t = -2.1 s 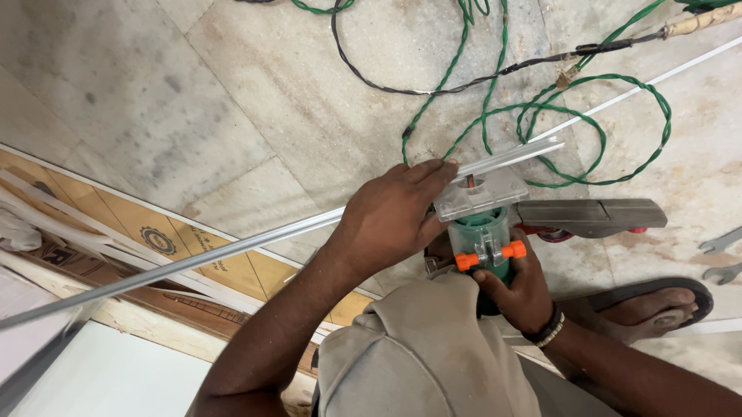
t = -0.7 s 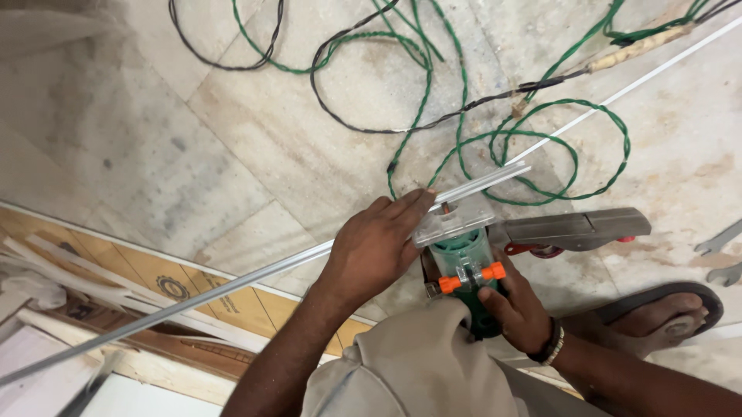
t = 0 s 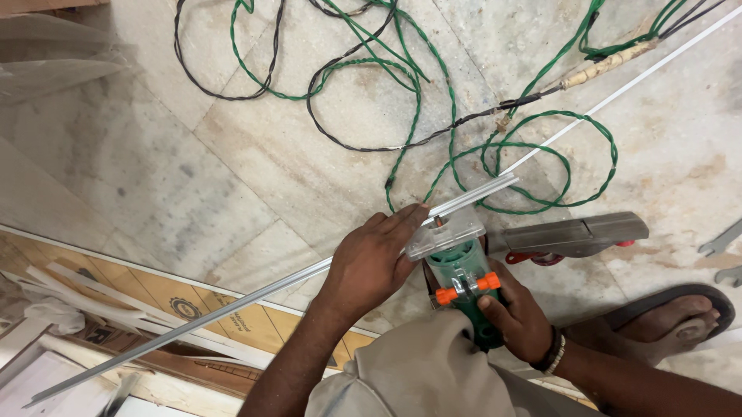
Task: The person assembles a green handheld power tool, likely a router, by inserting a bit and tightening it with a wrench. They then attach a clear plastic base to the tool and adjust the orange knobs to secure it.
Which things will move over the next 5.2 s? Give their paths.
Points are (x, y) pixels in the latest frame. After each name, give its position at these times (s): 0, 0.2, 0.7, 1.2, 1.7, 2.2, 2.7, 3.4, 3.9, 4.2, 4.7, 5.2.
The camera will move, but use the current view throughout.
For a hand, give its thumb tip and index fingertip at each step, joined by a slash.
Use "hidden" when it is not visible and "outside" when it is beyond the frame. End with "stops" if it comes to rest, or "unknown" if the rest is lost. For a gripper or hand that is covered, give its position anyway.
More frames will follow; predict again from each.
green trim router with clear base and orange knobs: (459, 273) (459, 274) (462, 271) (477, 259) (520, 233) (573, 245) (562, 247) (562, 241) (560, 241) (568, 238) (572, 242) (572, 236)
long aluminium profile strip: (276, 285) (277, 286) (271, 288) (297, 219) (306, 203) stops
left hand: (414, 262)/(422, 207) (414, 261)/(423, 206) (416, 258)/(424, 204) (382, 203)/(380, 152) (455, 227)/(426, 196) (568, 285)/(544, 275) (560, 289)/(537, 270) (553, 273)/(529, 270) (563, 271)/(530, 280) (570, 290)/(531, 256) (574, 297)/(539, 267) (593, 262)/(546, 274)
right hand: (482, 298)/(468, 270) (481, 297)/(469, 272) (468, 303)/(470, 263) (485, 291)/(476, 274) (525, 269)/(524, 261) (561, 262)/(553, 263) (552, 260)/(558, 271) (553, 260)/(552, 262) (551, 259)/(554, 252) (553, 252)/(554, 248) (560, 257)/(556, 240) (568, 245)/(557, 236)

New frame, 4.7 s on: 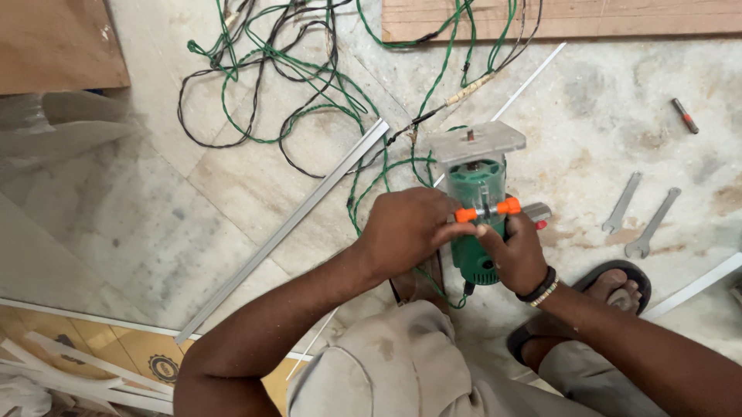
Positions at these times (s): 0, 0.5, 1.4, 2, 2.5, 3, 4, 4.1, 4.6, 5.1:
green trim router with clear base and orange knobs: (478, 206) (479, 204) (511, 163) (500, 163) (498, 178) (481, 146) (452, 137) (455, 136) (444, 135) (442, 140)
left hand: (472, 232)/(450, 221) (482, 206)/(461, 230) (472, 155)/(464, 140) (469, 158)/(453, 156) (500, 162)/(476, 142) (478, 155)/(516, 111) (447, 131)/(477, 113) (443, 127)/(476, 109) (434, 134)/(462, 101) (432, 138)/(464, 108)
right hand: (479, 227)/(478, 220) (484, 217)/(480, 217) (492, 219)/(538, 145) (504, 208)/(506, 146) (497, 209)/(470, 185) (535, 231)/(497, 150) (490, 250)/(493, 158) (495, 253)/(500, 160) (494, 236)/(485, 161) (491, 241)/(481, 164)

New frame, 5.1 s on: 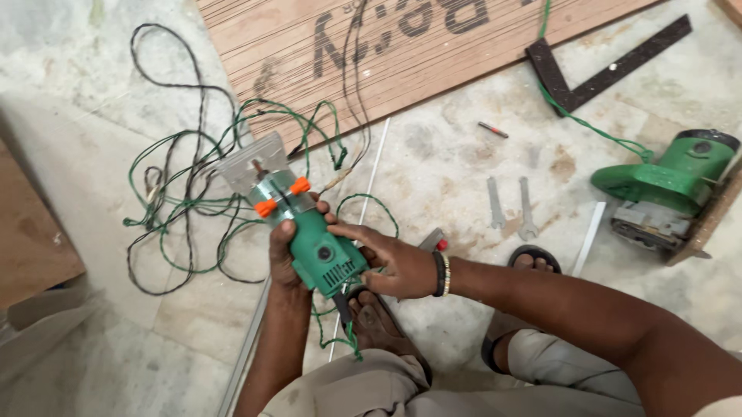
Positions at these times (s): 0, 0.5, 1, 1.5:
green trim router with clear base and orange knobs: (299, 222) (308, 221) (316, 222) (334, 228)
left hand: (289, 225)/(313, 194) (301, 220)/(321, 193) (317, 227)/(329, 202) (356, 249)/(332, 218)
right hand: (369, 278)/(331, 228) (374, 282)/(351, 227) (393, 238)/(378, 209) (519, 182)/(548, 190)

